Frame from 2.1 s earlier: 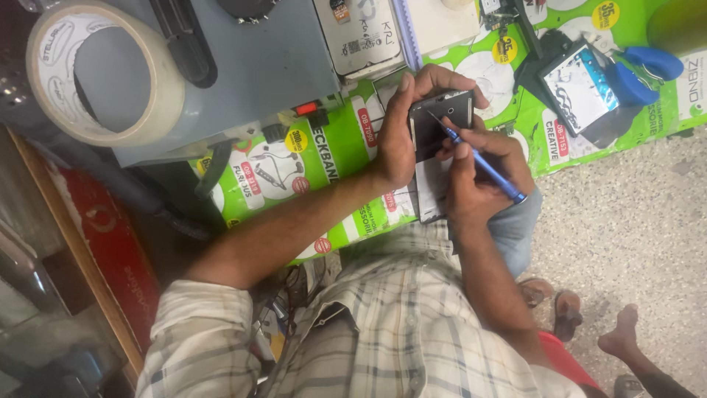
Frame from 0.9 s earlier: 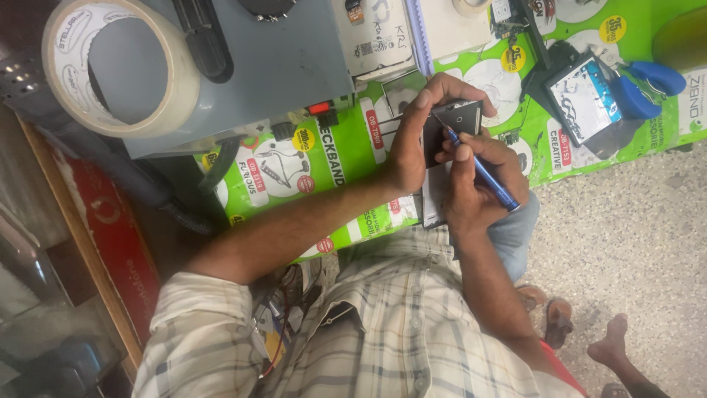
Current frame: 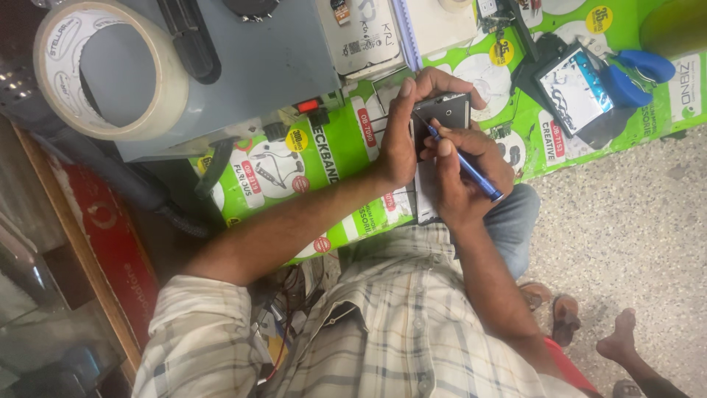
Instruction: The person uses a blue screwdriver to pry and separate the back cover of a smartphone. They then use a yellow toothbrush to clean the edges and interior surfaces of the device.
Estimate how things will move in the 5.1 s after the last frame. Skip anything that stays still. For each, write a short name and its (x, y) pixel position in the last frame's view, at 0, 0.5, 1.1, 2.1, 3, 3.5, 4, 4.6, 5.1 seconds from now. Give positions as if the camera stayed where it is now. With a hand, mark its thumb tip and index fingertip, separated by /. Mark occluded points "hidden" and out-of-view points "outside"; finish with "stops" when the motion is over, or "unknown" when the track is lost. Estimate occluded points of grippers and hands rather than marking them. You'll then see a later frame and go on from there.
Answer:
black and silver smartphone frame: (444, 158) (444, 157) (443, 156) (443, 154) (439, 156) (437, 155) (438, 151) (436, 158) (410, 130)
blue precision screwdriver: (463, 161) (459, 164) (459, 167) (464, 166) (467, 216) (466, 239) (452, 260) (452, 256) (457, 222)
left hand: (403, 81)/(463, 98) (425, 110)/(467, 93) (429, 118)/(468, 95) (404, 74)/(467, 101) (406, 59)/(478, 84) (400, 62)/(467, 88) (400, 65)/(464, 104) (395, 75)/(461, 112) (354, 104)/(369, 67)
right hand: (440, 118)/(444, 111) (441, 113)/(447, 108) (442, 114)/(448, 109) (448, 126)/(445, 123) (450, 186)/(445, 185) (440, 213)/(442, 217) (438, 231)/(437, 229) (432, 220)/(434, 219) (439, 201)/(443, 198)

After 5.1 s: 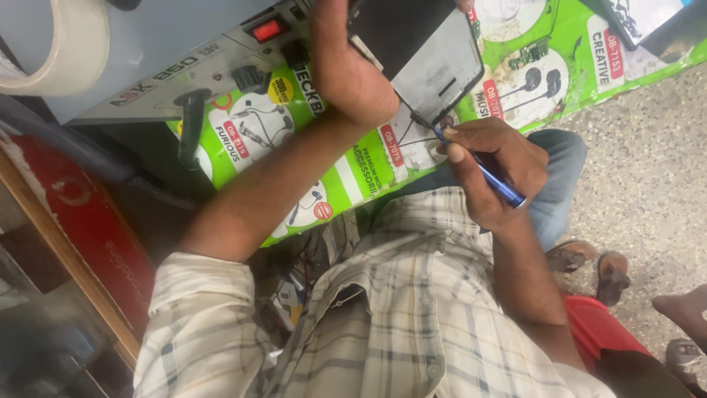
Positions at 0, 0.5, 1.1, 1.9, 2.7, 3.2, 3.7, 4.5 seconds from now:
black and silver smartphone frame: (414, 53) (430, 59) (429, 92) (442, 113) (446, 134) (453, 129) (452, 132) (451, 124)
blue precision screwdriver: (476, 166) (492, 177) (479, 184) (510, 185) (507, 197) (517, 188) (519, 176) (517, 160)
left hand: (341, 23)/outside (405, 75)/outside (445, 103)/(420, 32) (476, 123)/(455, 67) (484, 138)/(456, 93) (486, 138)/(457, 94) (486, 141)/(456, 96) (489, 135)/(458, 89)
right hand: (454, 142)/(459, 137) (476, 150)/(478, 154) (470, 151)/(476, 150) (488, 157)/(501, 153) (488, 167)/(501, 167) (496, 158)/(507, 161) (496, 150)/(507, 150) (495, 135)/(504, 131)

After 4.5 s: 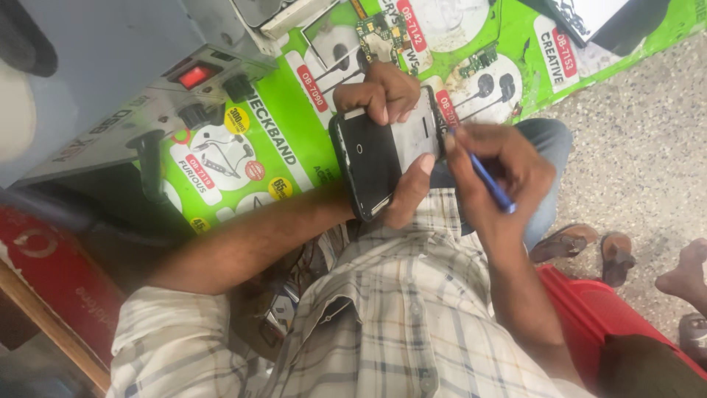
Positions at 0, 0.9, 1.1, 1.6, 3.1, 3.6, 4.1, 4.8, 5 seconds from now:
black and silver smartphone frame: (389, 150) (391, 150) (391, 144) (391, 150) (385, 89) (386, 124) (411, 151) stops
blue precision screwdriver: (478, 168) (483, 149) (487, 189) (493, 181) (501, 187) (505, 196) (495, 191) (480, 205) (465, 224)
left hand: (431, 156)/(388, 117) (427, 158)/(387, 115) (430, 150)/(402, 121) (424, 157)/(389, 114) (383, 50)/(399, 22) (401, 122)/(385, 52) (424, 181)/(477, 141) (424, 182)/(479, 139) (423, 182)/(476, 135)
right hand: (454, 145)/(462, 140) (455, 124)/(463, 124) (460, 160)/(469, 166) (462, 158)/(471, 158) (473, 160)/(482, 162) (473, 170)/(491, 168) (458, 160)/(469, 163) (443, 180)/(455, 178) (429, 207)/(440, 202)

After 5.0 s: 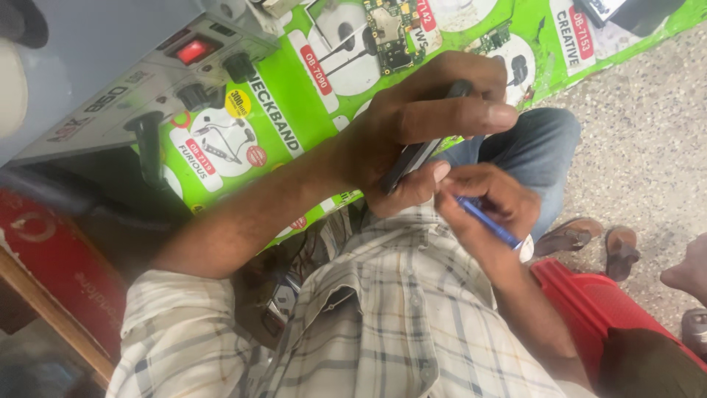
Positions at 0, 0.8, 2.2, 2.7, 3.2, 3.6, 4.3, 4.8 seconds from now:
black and silver smartphone frame: (429, 138) (424, 147) (437, 179) (431, 171) (413, 169) (412, 158) (429, 168) (412, 100)
blue precision screwdriver: (477, 213) (497, 215) (484, 216) (468, 213) (457, 201) (475, 203) (444, 204) (537, 199)
left hand: (440, 166)/(499, 116) (442, 171)/(490, 125) (447, 205)/(440, 268) (445, 206)/(433, 245) (444, 175)/(424, 185) (441, 170)/(414, 172) (449, 198)/(419, 244) (402, 110)/(358, 36)
right hand: (440, 196)/(451, 191) (464, 179)/(479, 186) (442, 187)/(466, 186) (436, 181)/(456, 180) (435, 160)/(451, 171) (443, 163)/(461, 173) (410, 194)/(411, 190) (504, 165)/(510, 162)

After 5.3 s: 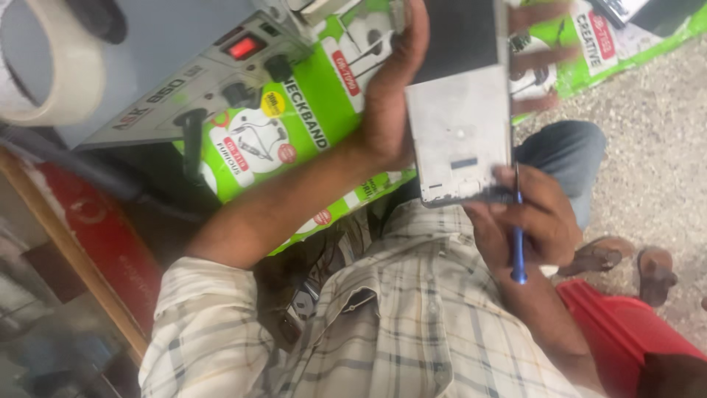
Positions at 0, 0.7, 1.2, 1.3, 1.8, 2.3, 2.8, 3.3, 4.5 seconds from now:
black and silver smartphone frame: (457, 77) (480, 93) (450, 89) (446, 92) (445, 97) (444, 98) (442, 92) (441, 86) (449, 92)
blue precision screwdriver: (518, 230) (496, 256) (480, 208) (456, 190) (441, 166) (437, 169) (423, 178) (413, 193) (424, 199)
left hand: (403, 14)/(511, 8) (396, 6)/(532, 25) (445, 4)/(512, 24) (451, 7)/(508, 34) (468, 11)/(511, 44) (466, 13)/(517, 41) (458, 10)/(515, 33) (456, 5)/(515, 25) (467, 8)/(523, 25)
right hand: (463, 205)/(501, 202) (450, 221)/(483, 234) (460, 179)/(476, 168) (431, 154)/(457, 148) (405, 129)/(421, 131) (401, 135)/(414, 134) (387, 144)/(401, 145) (373, 159)/(385, 159) (379, 170)/(392, 167)

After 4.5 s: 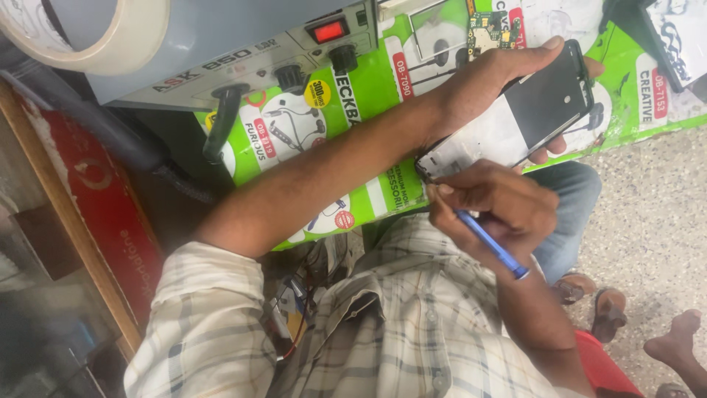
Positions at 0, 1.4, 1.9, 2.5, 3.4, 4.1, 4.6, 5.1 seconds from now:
black and silver smartphone frame: (506, 122) (506, 119) (511, 123) (532, 75) (519, 94) (593, 90) (653, 64) (587, 97)
blue precision screwdriver: (481, 233) (505, 231) (516, 235) (572, 232) (525, 226) (563, 220) (637, 238) (577, 255)
left hand: (555, 41)/(599, 72) (559, 38)/(602, 72) (563, 42)/(604, 77) (531, 5)/(584, 18) (532, 115)/(535, 50) (592, 109)/(632, 21) (653, 77)/outside (638, 48)/outside
right hand: (433, 192)/(450, 192) (447, 199)/(465, 202) (453, 209)/(469, 205) (522, 206)/(543, 204) (488, 185)/(508, 189) (525, 178)/(544, 180) (592, 171)/(617, 170) (539, 216)/(551, 230)

